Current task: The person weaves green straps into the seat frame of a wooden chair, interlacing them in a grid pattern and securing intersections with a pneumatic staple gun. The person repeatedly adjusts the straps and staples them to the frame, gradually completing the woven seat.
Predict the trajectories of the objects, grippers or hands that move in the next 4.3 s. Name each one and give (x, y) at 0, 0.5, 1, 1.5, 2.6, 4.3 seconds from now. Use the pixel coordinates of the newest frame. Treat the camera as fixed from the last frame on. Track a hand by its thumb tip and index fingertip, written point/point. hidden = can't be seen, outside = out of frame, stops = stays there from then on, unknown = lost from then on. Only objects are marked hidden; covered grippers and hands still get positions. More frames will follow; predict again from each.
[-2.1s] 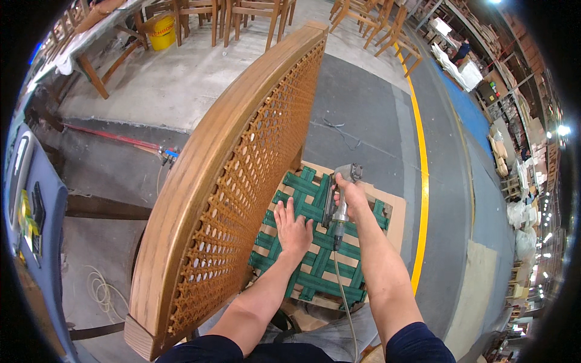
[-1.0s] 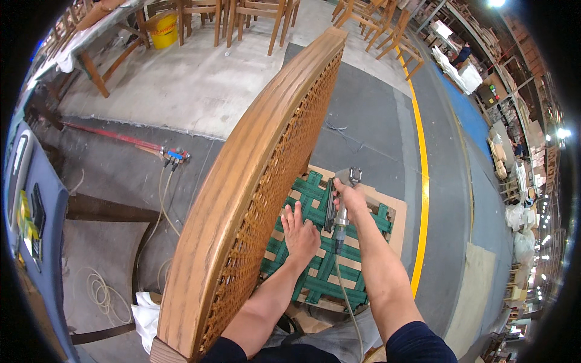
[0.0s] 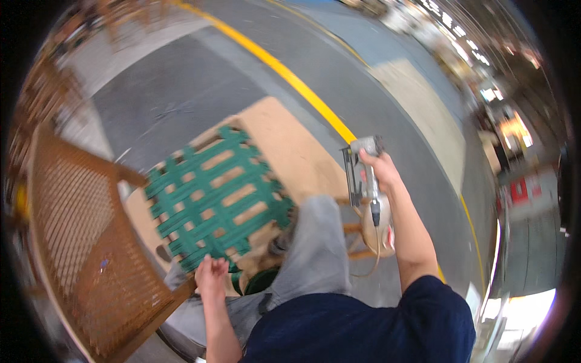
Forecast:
pneumatic staple gun: (365, 170) (382, 217) (380, 226) (382, 238) (382, 238) (381, 245)
green webbing strap: (192, 227) (195, 222) (201, 212) (204, 212) (205, 221) (202, 220)
left hand: (206, 254)/(214, 260) (214, 249)/(223, 252) (223, 246)/(229, 244) (233, 248)/(236, 249) (227, 256)/(236, 253) (217, 242)/(219, 243)
right hand: (359, 150)/(361, 154) (388, 203)/(382, 207) (388, 216)/(397, 209) (320, 222)/(323, 208) (229, 242)/(234, 246) (390, 240)/(397, 233)

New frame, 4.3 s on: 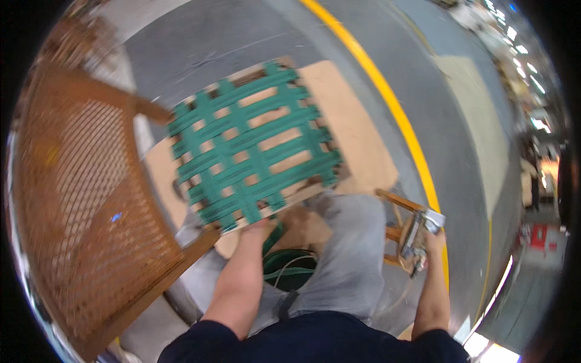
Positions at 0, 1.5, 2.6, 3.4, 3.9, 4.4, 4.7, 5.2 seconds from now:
pneumatic staple gun: (421, 236) (263, 239) (280, 243) (260, 244) (286, 256) (447, 258) (443, 250) (441, 219)
green webbing strap: (232, 168) (244, 148) (228, 154) (233, 148) (227, 151) (227, 163) (243, 159) (232, 158)
left hand: (245, 195)/(248, 196) (258, 196)/(262, 196) (242, 197)/(252, 202) (242, 188)/(254, 193) (249, 190)/(255, 192) (251, 218)/(249, 212) (260, 227)/(260, 221) (244, 210)/(241, 203)
right hand: (432, 234)/(441, 228) (257, 231)/(265, 232) (277, 221)/(282, 223) (264, 223)/(269, 226) (304, 221)/(309, 219) (443, 226)/(438, 226) (438, 224)/(433, 227) (421, 252)/(430, 245)

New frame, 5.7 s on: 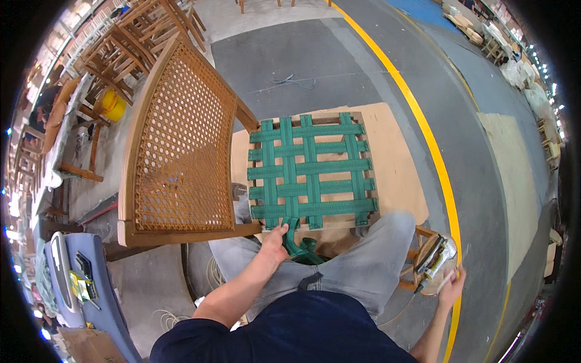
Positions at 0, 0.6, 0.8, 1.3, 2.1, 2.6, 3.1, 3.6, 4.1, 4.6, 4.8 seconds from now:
red and white scissors: (455, 274) (314, 230) (311, 231) (425, 225) (454, 263) (446, 267) stops
green webbing strap: (290, 172) (288, 172) (286, 172) (288, 149) stops
green webbing strap: hidden hidden hidden (309, 232) (337, 216) (333, 214) (335, 201) (330, 196) (334, 181) (340, 177) (330, 178)
left hand: (287, 221)/(290, 219) (281, 217)/(286, 217) (281, 217)/(286, 218) (310, 224)/(311, 209) (325, 189)/(328, 182) (326, 195)/(330, 184) (317, 156)/(326, 154) (313, 148)/(323, 145) (314, 160)/(313, 150) (327, 135)/(327, 141) (324, 138)/(323, 144)
right hand: (443, 270)/(454, 265) (319, 237)/(316, 221) (312, 234)/(309, 223) (417, 221)/(431, 213) (451, 254)/(457, 251) (330, 183)/(329, 185) (333, 156)/(332, 152) (332, 148)/(334, 149) (334, 132)/(339, 136) (333, 147)/(332, 142) (334, 136)/(334, 128)

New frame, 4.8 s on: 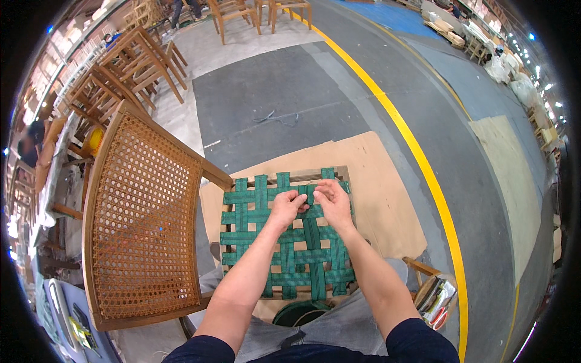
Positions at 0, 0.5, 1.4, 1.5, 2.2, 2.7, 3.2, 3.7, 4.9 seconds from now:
pneumatic staple gun: (437, 297) (437, 297) (437, 297) (437, 297) (437, 297) (437, 297) (442, 290) (338, 178) (305, 176)
left hand: (305, 194)/(305, 201) (308, 194)/(306, 189) (313, 190)/(307, 174) (312, 191)/(307, 175) (304, 192)/(300, 176) (303, 186)/(301, 168) (306, 186)/(303, 170) (310, 187)/(307, 171) (305, 187)/(304, 178)
right hand: (315, 192)/(315, 183) (316, 194)/(316, 189) (312, 171)/(315, 171) (312, 171)/(315, 171) (346, 167)/(344, 164) (449, 301)/(449, 303) (442, 292)/(455, 279) (336, 166)/(341, 170) (302, 169)/(308, 176)

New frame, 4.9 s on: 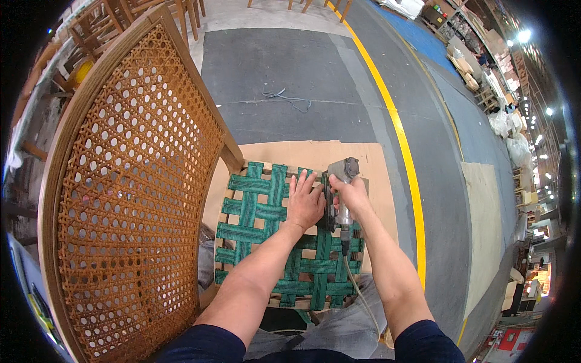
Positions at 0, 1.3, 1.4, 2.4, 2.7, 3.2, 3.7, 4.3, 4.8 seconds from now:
pneumatic staple gun: (340, 189) (424, 318) (411, 314) (400, 340) stops
green webbing strap: (323, 247) (322, 246) (322, 246) (322, 246) (322, 246) (313, 239) (306, 224) (299, 239) (307, 226)
left hand: (323, 194)/(324, 184) (308, 249)/(314, 254) (305, 286)/(310, 295) (300, 275)/(299, 274) (301, 277)/(298, 271) (303, 312)/(300, 311) (292, 296)/(297, 300) (283, 271)/(296, 271) (292, 264)/(302, 264)
right hand: (331, 177)/(334, 186) (431, 301)/(426, 303) (423, 305)/(416, 307) (406, 296)/(410, 289) (368, 311)/(371, 300) (297, 295)/(300, 289) (285, 283)/(290, 283) (284, 282)/(293, 276) (291, 291)/(300, 277)

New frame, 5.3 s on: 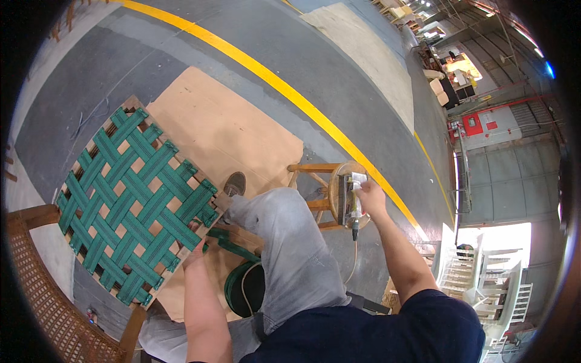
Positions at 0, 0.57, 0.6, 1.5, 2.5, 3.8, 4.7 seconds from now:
pneumatic staple gun: (352, 196) (357, 190) (354, 190) (226, 241) (248, 233) (221, 241) (348, 176)
green webbing strap: (153, 207) (150, 191) (147, 192) (151, 173) (146, 181) (131, 187) (132, 189)
left hand: (170, 223)/(178, 220) (172, 225)/(176, 221) (171, 226)/(176, 221) (176, 224)/(181, 216) (221, 253)/(215, 245) (171, 220)/(181, 218) (177, 236)/(167, 234)
right hand: (346, 191)/(352, 186) (351, 190)/(354, 178) (347, 191)/(349, 178) (206, 246)/(213, 246) (228, 230)/(231, 227) (203, 246)/(211, 243) (343, 159)/(342, 162)

